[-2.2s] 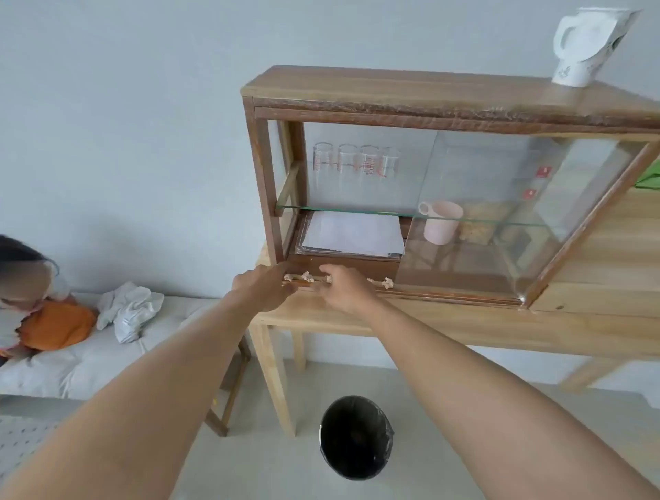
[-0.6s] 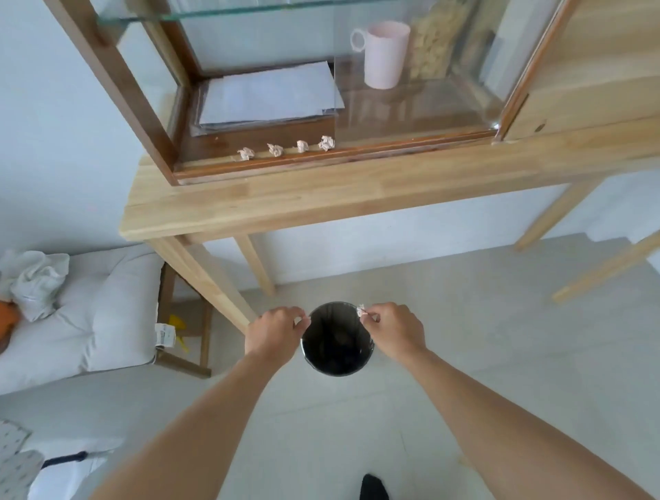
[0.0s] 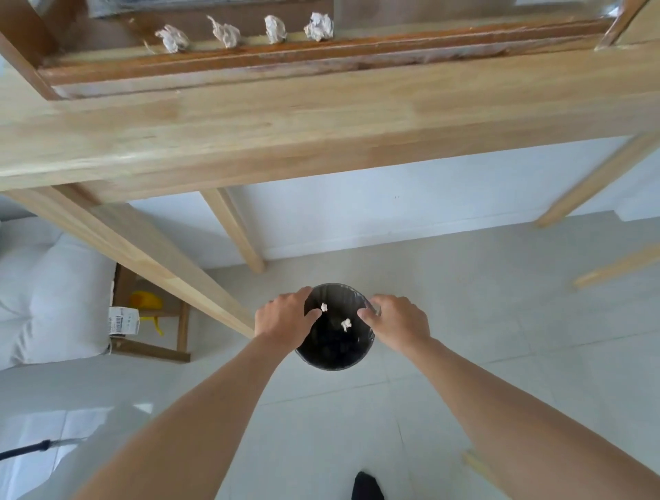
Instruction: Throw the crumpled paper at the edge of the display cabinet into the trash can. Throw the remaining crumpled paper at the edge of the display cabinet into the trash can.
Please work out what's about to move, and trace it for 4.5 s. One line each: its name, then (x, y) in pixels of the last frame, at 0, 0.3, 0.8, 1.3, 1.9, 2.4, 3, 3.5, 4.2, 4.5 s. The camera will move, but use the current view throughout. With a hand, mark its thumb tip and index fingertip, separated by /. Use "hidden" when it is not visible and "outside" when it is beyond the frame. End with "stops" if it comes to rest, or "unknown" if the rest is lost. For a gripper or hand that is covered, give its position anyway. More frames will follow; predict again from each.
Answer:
crumpled paper ball: (172, 39) (172, 39) (172, 39) (172, 39) (181, 46) (157, 97) (252, 260) (310, 285) hidden hidden
crumpled paper ball: (226, 34) (226, 34) (226, 34) (226, 34) (218, 31) (264, 73) (351, 262) (349, 295) hidden hidden
left hand: (318, 307)/(310, 288) (309, 282)/(294, 257) (251, 208)/(220, 146) (125, 77)/(93, 13) (164, 23)/(170, 53) (144, 66)/(161, 78) (245, 255)/(253, 250) (305, 281)/(309, 282) (302, 296)/(289, 274) (289, 289)/(272, 256)
right hand: (363, 309)/(370, 307) (364, 279)/(380, 268) (369, 191)/(396, 175) (255, 50)/(299, 53) (215, 10)/(222, 31) (268, 61)/(268, 75) (355, 260)/(348, 263) (355, 293)/(362, 311) (366, 290)/(373, 288) (364, 275)/(373, 261)

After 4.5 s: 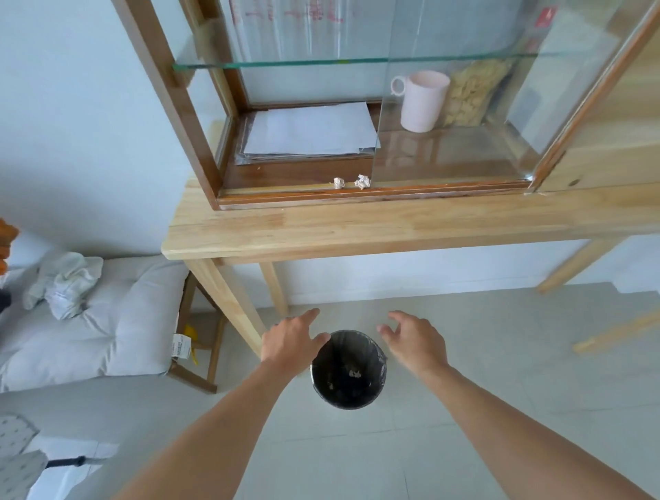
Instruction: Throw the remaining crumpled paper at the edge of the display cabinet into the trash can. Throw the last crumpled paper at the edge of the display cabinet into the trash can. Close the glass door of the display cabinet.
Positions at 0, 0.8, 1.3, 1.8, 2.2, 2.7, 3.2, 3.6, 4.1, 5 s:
crumpled paper ball: (338, 182) (338, 182) (339, 182) (334, 209) (335, 269) (330, 322) hidden hidden hidden hidden
crumpled paper ball: (362, 181) (362, 181) (360, 183) (375, 201) (389, 264) (385, 333) (354, 350) hidden hidden hidden
sliding glass cabinet door: (480, 82) (480, 82) (480, 82) (480, 82) (480, 82) (480, 82) (480, 82) (480, 82) (480, 82) (503, 58)
left hand: (328, 327)/(316, 303) (311, 213)/(298, 183) (339, 180)/(335, 174) (338, 203)/(340, 202) (335, 264)/(337, 263) (336, 315)/(336, 315) (340, 338)/(333, 325) (334, 330)/(322, 315) (308, 282)/(293, 258) (228, 132)/(127, 59)
right hand: (380, 321)/(387, 312) (358, 196)/(360, 186) (361, 181)/(363, 179) (377, 200)/(373, 198) (391, 263)/(387, 262) (379, 330)/(379, 331) (370, 341)/(372, 335) (379, 327)/(385, 319) (396, 275)/(401, 265) (445, 117)/outside

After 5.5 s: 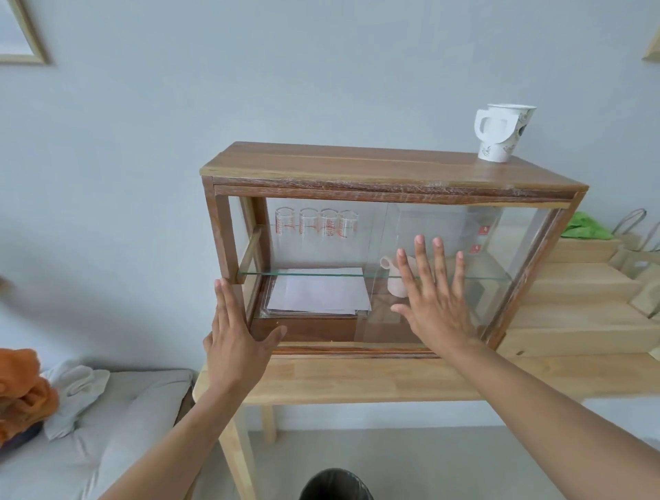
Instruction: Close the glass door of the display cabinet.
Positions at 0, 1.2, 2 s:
sliding glass cabinet door: (435, 278) (324, 274) (314, 270)
right hand: (397, 305)/(407, 248) (284, 303)/(279, 241) (314, 294)/(287, 243)

